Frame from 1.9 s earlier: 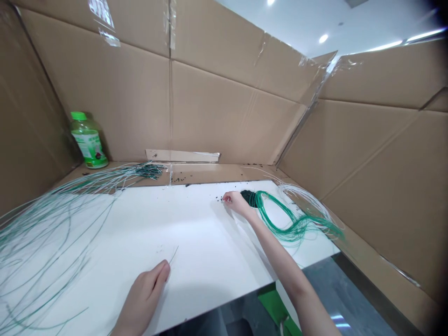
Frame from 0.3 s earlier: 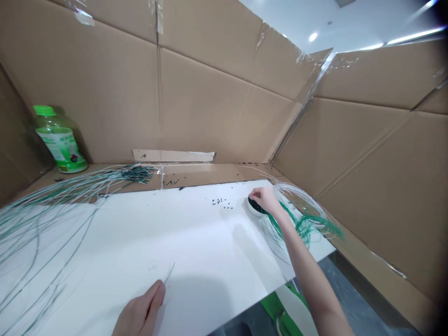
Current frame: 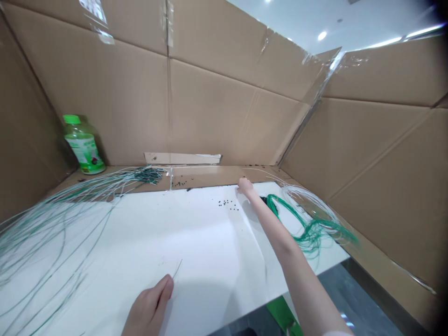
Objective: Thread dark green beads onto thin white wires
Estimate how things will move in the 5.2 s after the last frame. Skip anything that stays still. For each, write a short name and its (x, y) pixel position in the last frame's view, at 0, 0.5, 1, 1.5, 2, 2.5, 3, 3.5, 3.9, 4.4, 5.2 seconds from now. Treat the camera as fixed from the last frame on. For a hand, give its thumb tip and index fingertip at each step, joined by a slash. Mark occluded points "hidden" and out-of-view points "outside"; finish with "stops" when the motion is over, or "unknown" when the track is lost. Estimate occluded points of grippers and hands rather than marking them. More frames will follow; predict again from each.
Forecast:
pair of thin white and green wires: (176, 271) (177, 268) outside outside (182, 309) (197, 297) (200, 284) (205, 257) (204, 253) stops
left hand: (172, 281)/(164, 303) (173, 279)/(164, 302) (185, 274)/(181, 295) (199, 290)/(196, 307) (215, 259)/(214, 255) (227, 241)/(225, 243) (230, 224)/(228, 227) (236, 197)/(234, 200) (225, 200)/(223, 199) stops
right hand: (234, 187)/(237, 184) (228, 195)/(231, 192) (200, 247)/(194, 243) (199, 280)/(193, 278) (216, 249)/(212, 249) (224, 243)/(220, 243) (228, 224)/(224, 224) (236, 199)/(233, 201) (238, 199)/(234, 201) stops

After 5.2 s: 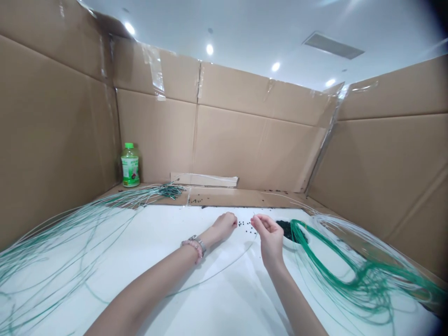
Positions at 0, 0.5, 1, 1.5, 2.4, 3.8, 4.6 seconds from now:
pair of thin white and green wires: (214, 274) (211, 276) (210, 274) (170, 254) (160, 245) (166, 256) (170, 251)
dark green bead: hidden hidden hidden (200, 149) (193, 159) (187, 159) (191, 162)
right hand: (254, 215)/(253, 218) (250, 208)/(249, 213) (240, 202)/(240, 207) (209, 149)/(206, 150) (199, 165)/(194, 162) (208, 168)/(190, 169) (209, 166)/(196, 175)

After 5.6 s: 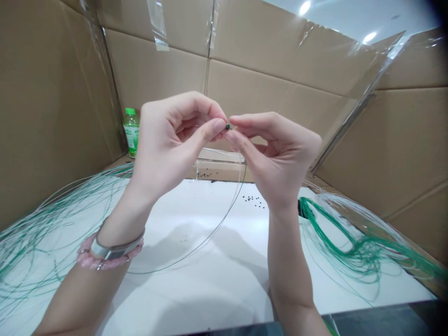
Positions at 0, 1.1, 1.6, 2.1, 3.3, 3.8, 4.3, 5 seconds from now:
pair of thin white and green wires: (208, 237) (273, 232) (283, 239) (258, 237) (229, 249) (226, 244) (225, 245) (226, 249)
dark green bead: (228, 126) (291, 179) (300, 179) (290, 175) hidden hidden hidden hidden
dark green bead: hidden hidden hidden hidden (236, 131) (229, 138) (233, 136) (237, 133)
right hand: (230, 133)/(228, 126) (282, 127)/(289, 135) (273, 129)/(302, 140) (273, 129)/(275, 135) (240, 147)/(243, 137) (238, 147)/(229, 144) (242, 142)/(232, 140) (238, 147)/(243, 137)

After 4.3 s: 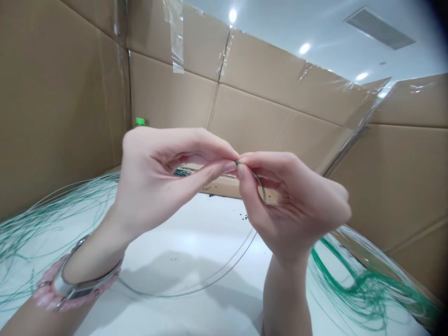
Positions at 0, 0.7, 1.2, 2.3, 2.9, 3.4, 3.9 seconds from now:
dark green bead: (237, 162) (241, 161) (235, 158) (242, 154) (237, 153) (239, 157) (241, 162)
left hand: (233, 170)/(250, 157) (238, 167)/(245, 159) (236, 160)/(240, 158) (241, 157)/(251, 161) (239, 156)/(246, 160) (237, 158)/(242, 164) (237, 163)/(242, 168)
right hand: (245, 168)/(236, 167) (241, 173)/(246, 167) (237, 171)/(240, 163) (236, 172)/(248, 161) (253, 165)/(245, 165) (251, 165)/(241, 169) (245, 168)/(247, 165)

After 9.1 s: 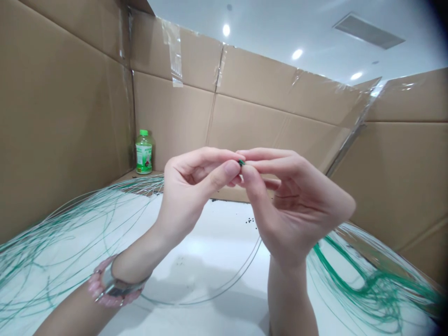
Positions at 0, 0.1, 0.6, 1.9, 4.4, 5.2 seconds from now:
pair of thin white and green wires: (230, 283) (229, 280) (229, 279) (230, 283) (307, 280) (245, 264)
dark green bead: hidden hidden hidden (253, 247) (308, 274) (243, 267)
left hand: (238, 162)/(244, 159) (238, 161)/(244, 159) (238, 163)/(245, 159) (238, 172)/(243, 167) (242, 169)/(244, 168) (242, 150)/(229, 142)
right hand: (240, 176)/(246, 172) (244, 173)/(246, 172) (245, 177)/(242, 171) (250, 177)/(242, 177) (291, 167)/(291, 174) (249, 172)/(245, 170)

